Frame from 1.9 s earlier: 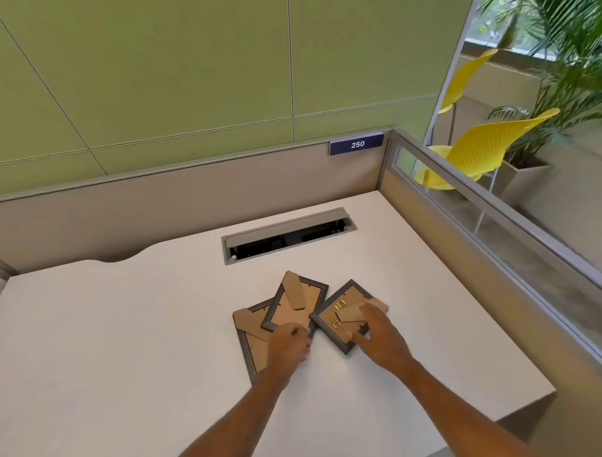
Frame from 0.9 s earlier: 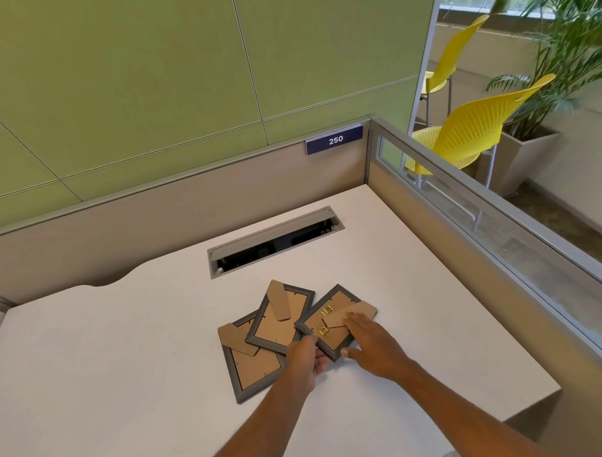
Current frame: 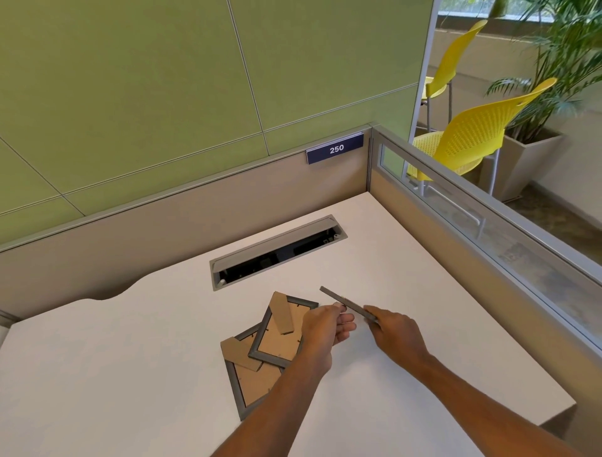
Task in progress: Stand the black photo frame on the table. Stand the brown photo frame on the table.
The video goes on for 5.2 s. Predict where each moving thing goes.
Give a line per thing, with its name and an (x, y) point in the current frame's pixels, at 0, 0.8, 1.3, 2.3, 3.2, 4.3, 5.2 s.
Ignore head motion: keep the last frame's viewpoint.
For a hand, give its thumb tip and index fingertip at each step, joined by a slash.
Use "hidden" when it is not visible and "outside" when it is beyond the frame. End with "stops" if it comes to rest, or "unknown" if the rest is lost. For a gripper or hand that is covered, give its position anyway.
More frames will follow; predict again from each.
black photo frame with flower pot picture: (349, 304) (347, 302) (346, 308) (357, 309) (360, 291) stops
left hand: (337, 309)/(345, 312) (317, 279)/(335, 296) (307, 274)/(337, 291) (343, 284)/(348, 294) (341, 251)/(351, 270) (335, 263)/(345, 277) (249, 309)/(265, 314)
right hand: (370, 317)/(366, 309) (362, 297)/(364, 287) (366, 308)/(365, 300) (377, 308)/(373, 299) (371, 285)/(374, 270) (374, 302)/(377, 285) (331, 349)/(336, 329)

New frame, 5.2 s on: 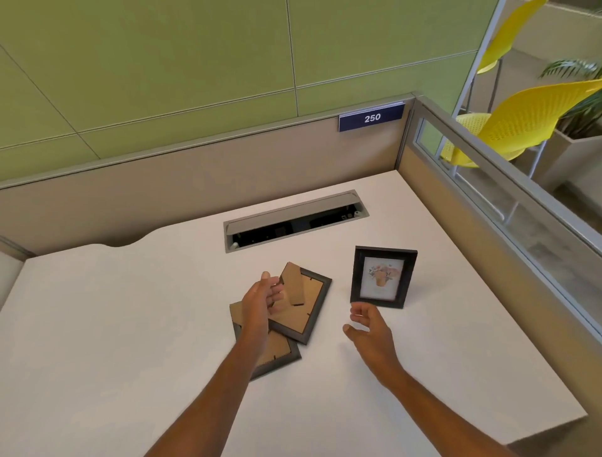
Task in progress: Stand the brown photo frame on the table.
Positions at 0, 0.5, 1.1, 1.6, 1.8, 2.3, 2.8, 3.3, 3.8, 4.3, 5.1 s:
brown photo frame with donut picture: (298, 302) (293, 304) (293, 303) (295, 296) (296, 291) (295, 286) (301, 296) (309, 303) (312, 289) (308, 278) (302, 263)
left hand: (264, 277)/(278, 284) (270, 294)/(272, 295) (265, 289)/(267, 290) (254, 304)/(258, 290) (256, 313)/(262, 287) (274, 285)/(275, 276) (274, 276)/(278, 271) (285, 285)/(289, 276) (290, 271)/(294, 265) (288, 262)/(292, 257) (284, 246)/(288, 242)
right hand: (342, 328)/(350, 308) (313, 323)/(323, 310) (317, 316)/(322, 311) (312, 301)/(315, 302) (315, 293)/(315, 296) (323, 272)/(316, 292) (334, 269)/(320, 290) (345, 274)/(327, 287) (347, 265)/(331, 270) (342, 258)/(323, 263) (335, 243)/(314, 251)

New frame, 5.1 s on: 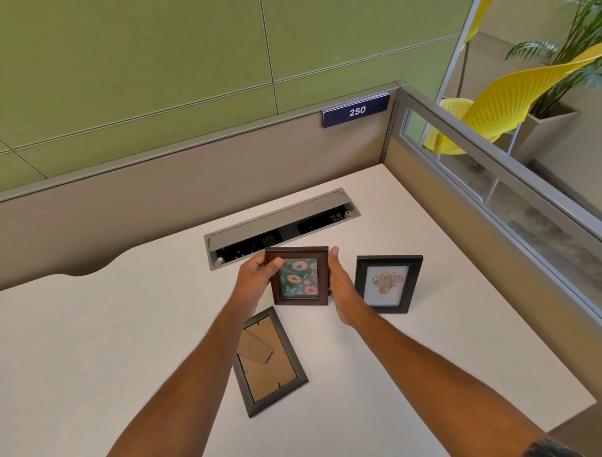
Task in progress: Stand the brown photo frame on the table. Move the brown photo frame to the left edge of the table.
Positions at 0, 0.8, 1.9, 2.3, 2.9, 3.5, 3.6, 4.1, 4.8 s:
brown photo frame with birthday picture: (264, 360) (264, 360) (265, 360) (266, 360) (255, 355) (260, 359) (263, 361) (264, 365) (246, 358)
left hand: (278, 261)/(282, 256) (249, 257)/(240, 260) (239, 381)/(242, 398) (238, 397)/(235, 387) (219, 377)/(220, 376) (203, 349)/(221, 358) (204, 346)/(227, 363) (203, 345)/(244, 362) (177, 338)/(229, 337)
right hand: (334, 254)/(312, 264) (322, 276)/(322, 274) (278, 364)/(292, 346) (304, 369)/(293, 356) (291, 356)/(277, 345) (282, 336)/(273, 326) (282, 332)/(275, 321) (281, 328)/(274, 321) (267, 333)/(261, 324)

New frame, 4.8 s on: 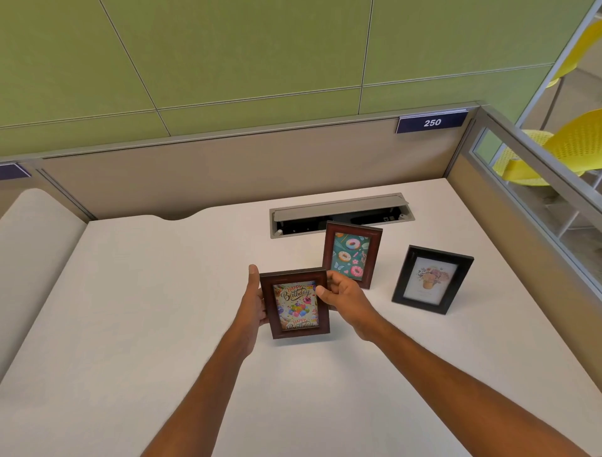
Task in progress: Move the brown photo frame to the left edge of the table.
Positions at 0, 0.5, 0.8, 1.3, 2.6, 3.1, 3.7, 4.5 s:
brown photo frame with birthday picture: (296, 304) (292, 299) (291, 300) (291, 301) (232, 282) (157, 254) (92, 229) (84, 224)
left hand: (252, 268)/(285, 285) (254, 262)/(277, 277) (250, 267)/(276, 281) (252, 291)/(274, 301) (190, 272)/(221, 268) (104, 248)/(141, 246) (40, 228)/(77, 228) (33, 223)/(68, 227)
right hand: (319, 288)/(315, 279) (306, 284)/(303, 273) (305, 283)/(302, 274) (317, 281)/(311, 287) (254, 245)/(242, 263) (175, 216)/(164, 239) (106, 199)/(100, 215) (99, 198)/(94, 215)

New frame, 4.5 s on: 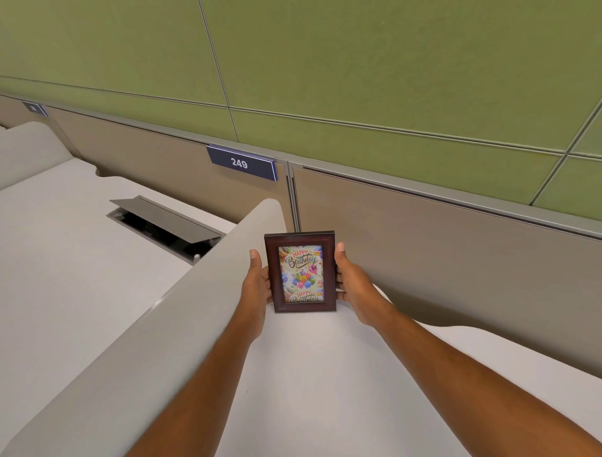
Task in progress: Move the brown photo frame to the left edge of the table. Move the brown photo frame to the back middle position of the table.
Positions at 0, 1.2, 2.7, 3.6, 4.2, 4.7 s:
left hand: (256, 254)/(281, 262) outside unknown
right hand: (339, 247)/(320, 265) outside unknown

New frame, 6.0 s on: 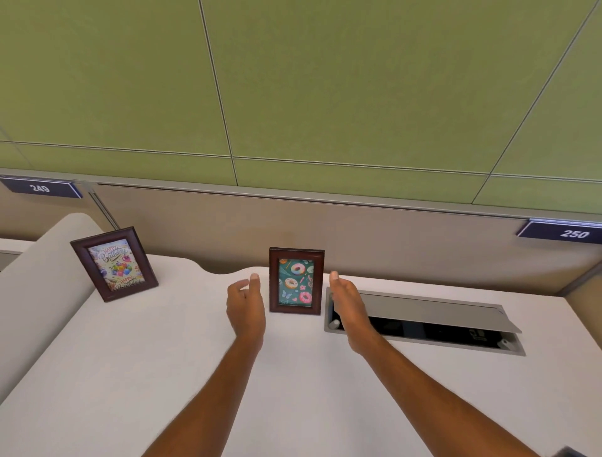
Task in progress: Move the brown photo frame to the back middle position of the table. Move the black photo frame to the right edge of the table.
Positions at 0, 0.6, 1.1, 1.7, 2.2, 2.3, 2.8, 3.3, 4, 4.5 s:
black photo frame with flower pot picture: outside outside outside outside outside outside outside outside (597, 324) (580, 314)
left hand: (255, 280)/(255, 288) (354, 354)/(360, 361) (494, 408)/(490, 419) (593, 456)/outside outside outside (565, 410)/(579, 447) outside (584, 283)/(584, 302) (568, 275)/(579, 295)
right hand: (336, 274)/(328, 285) (393, 349)/(383, 352) (570, 418)/(551, 411) outside outside outside outside outside outside outside

